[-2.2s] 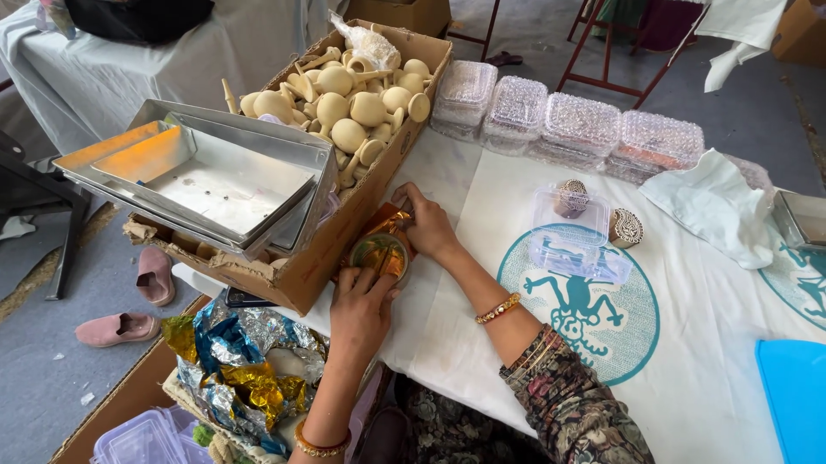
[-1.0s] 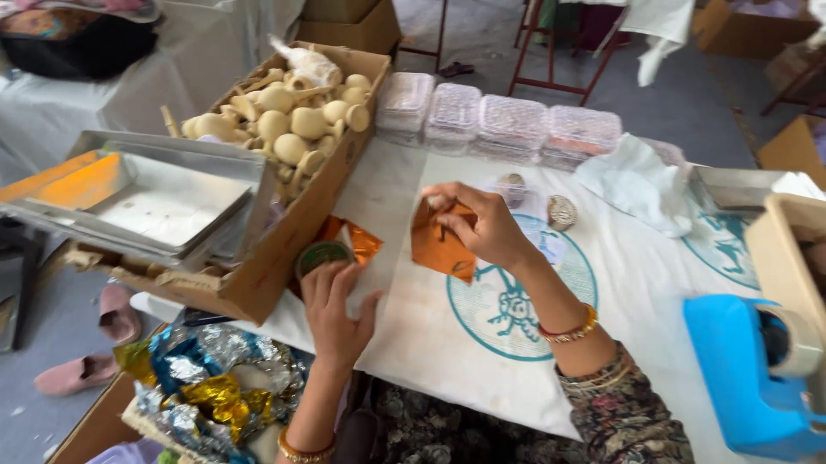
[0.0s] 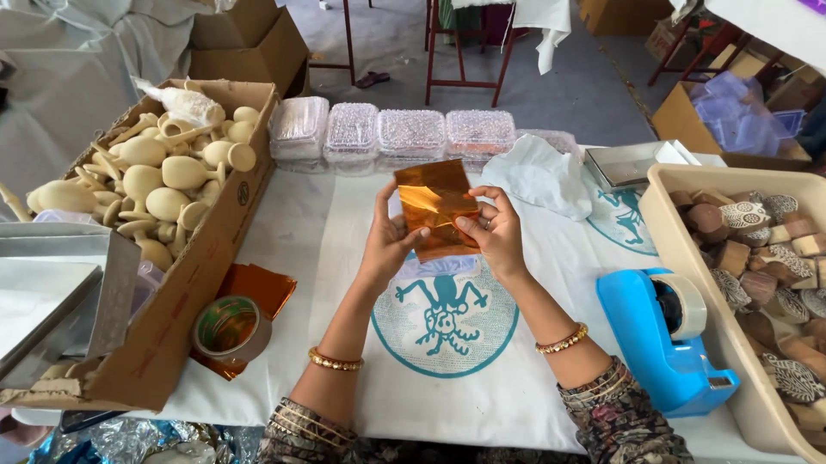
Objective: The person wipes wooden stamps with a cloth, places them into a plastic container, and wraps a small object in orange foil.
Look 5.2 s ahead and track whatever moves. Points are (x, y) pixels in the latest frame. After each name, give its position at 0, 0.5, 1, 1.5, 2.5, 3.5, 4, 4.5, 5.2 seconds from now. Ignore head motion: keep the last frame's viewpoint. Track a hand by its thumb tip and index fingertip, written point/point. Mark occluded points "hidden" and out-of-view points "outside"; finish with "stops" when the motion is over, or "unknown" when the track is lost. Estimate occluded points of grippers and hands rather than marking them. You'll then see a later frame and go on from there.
orange foil sheet: (436, 209) (437, 215) (437, 224) (431, 244) (433, 257) (441, 272) (448, 276) (446, 278) (435, 277)
left hand: (426, 225)/(399, 182) (420, 227)/(425, 218) (412, 227)/(416, 213) (406, 261)/(408, 259) (409, 262)/(412, 262) (424, 289)/(422, 268) (429, 296)/(430, 272) (424, 290)/(436, 267) (415, 294)/(414, 265)
right hand: (457, 220)/(470, 191) (452, 224)/(455, 214) (450, 230)/(450, 210) (456, 251)/(453, 250) (455, 268)/(450, 268) (472, 281)/(456, 282) (494, 231)/(480, 214) (464, 264)/(453, 254) (457, 298)/(450, 276)

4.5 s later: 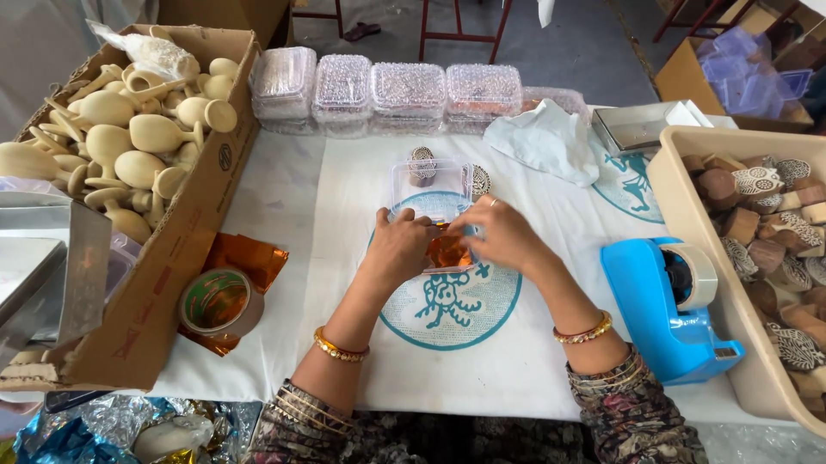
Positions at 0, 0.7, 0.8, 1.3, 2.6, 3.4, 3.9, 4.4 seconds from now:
orange foil sheet: (447, 250) (435, 248) (435, 250) (434, 248) (426, 247) (426, 245) (415, 238) (413, 238)
clear hinged plastic container: (436, 224) (434, 224) (433, 224) (435, 225) (431, 223) (436, 224) (420, 212) (420, 214)
carved oval wooden stamp: (479, 182) (479, 182) (479, 182) (479, 182) (452, 224) (444, 238) stops
carved round wooden stamp: (421, 166) (421, 166) (421, 166) (421, 166) (421, 166) (421, 166) (429, 169) (437, 172)
left hand: (423, 262)/(435, 238) (413, 266)/(413, 236) (413, 270)/(412, 238) (416, 262)/(416, 229) (420, 264)/(417, 227) (412, 260)/(417, 225) (395, 250)/(398, 223) (391, 249)/(395, 223)
right hand: (465, 236)/(455, 225) (457, 270)/(449, 247) (457, 268)/(450, 247) (457, 271)/(451, 250) (442, 246)/(441, 205) (456, 185)/(455, 169) (446, 182)/(418, 151) (436, 195)/(431, 162)

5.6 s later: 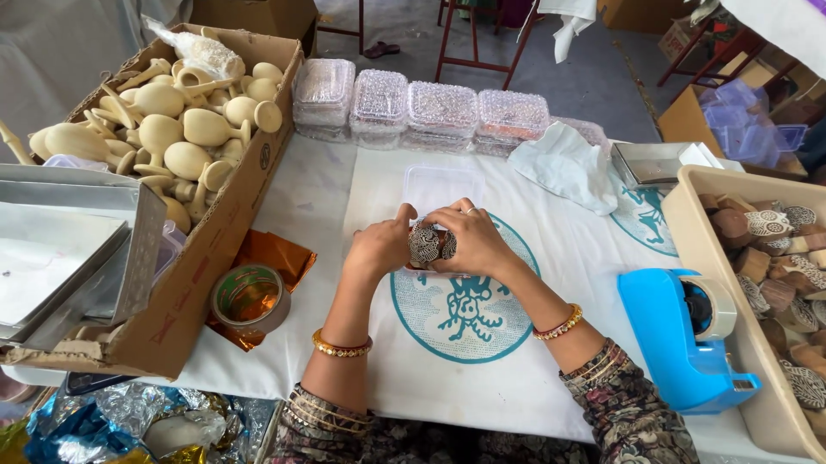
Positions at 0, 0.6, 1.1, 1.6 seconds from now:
clear hinged plastic container: (439, 213) (441, 227) (461, 237) (466, 246)
left hand: (406, 255)/(408, 217) (415, 226)/(405, 198) (435, 200)/(417, 184) (441, 250)/(437, 237)
right hand: (432, 270)/(424, 228) (454, 253)/(452, 218) (493, 235)/(496, 200) (501, 247)/(493, 246)

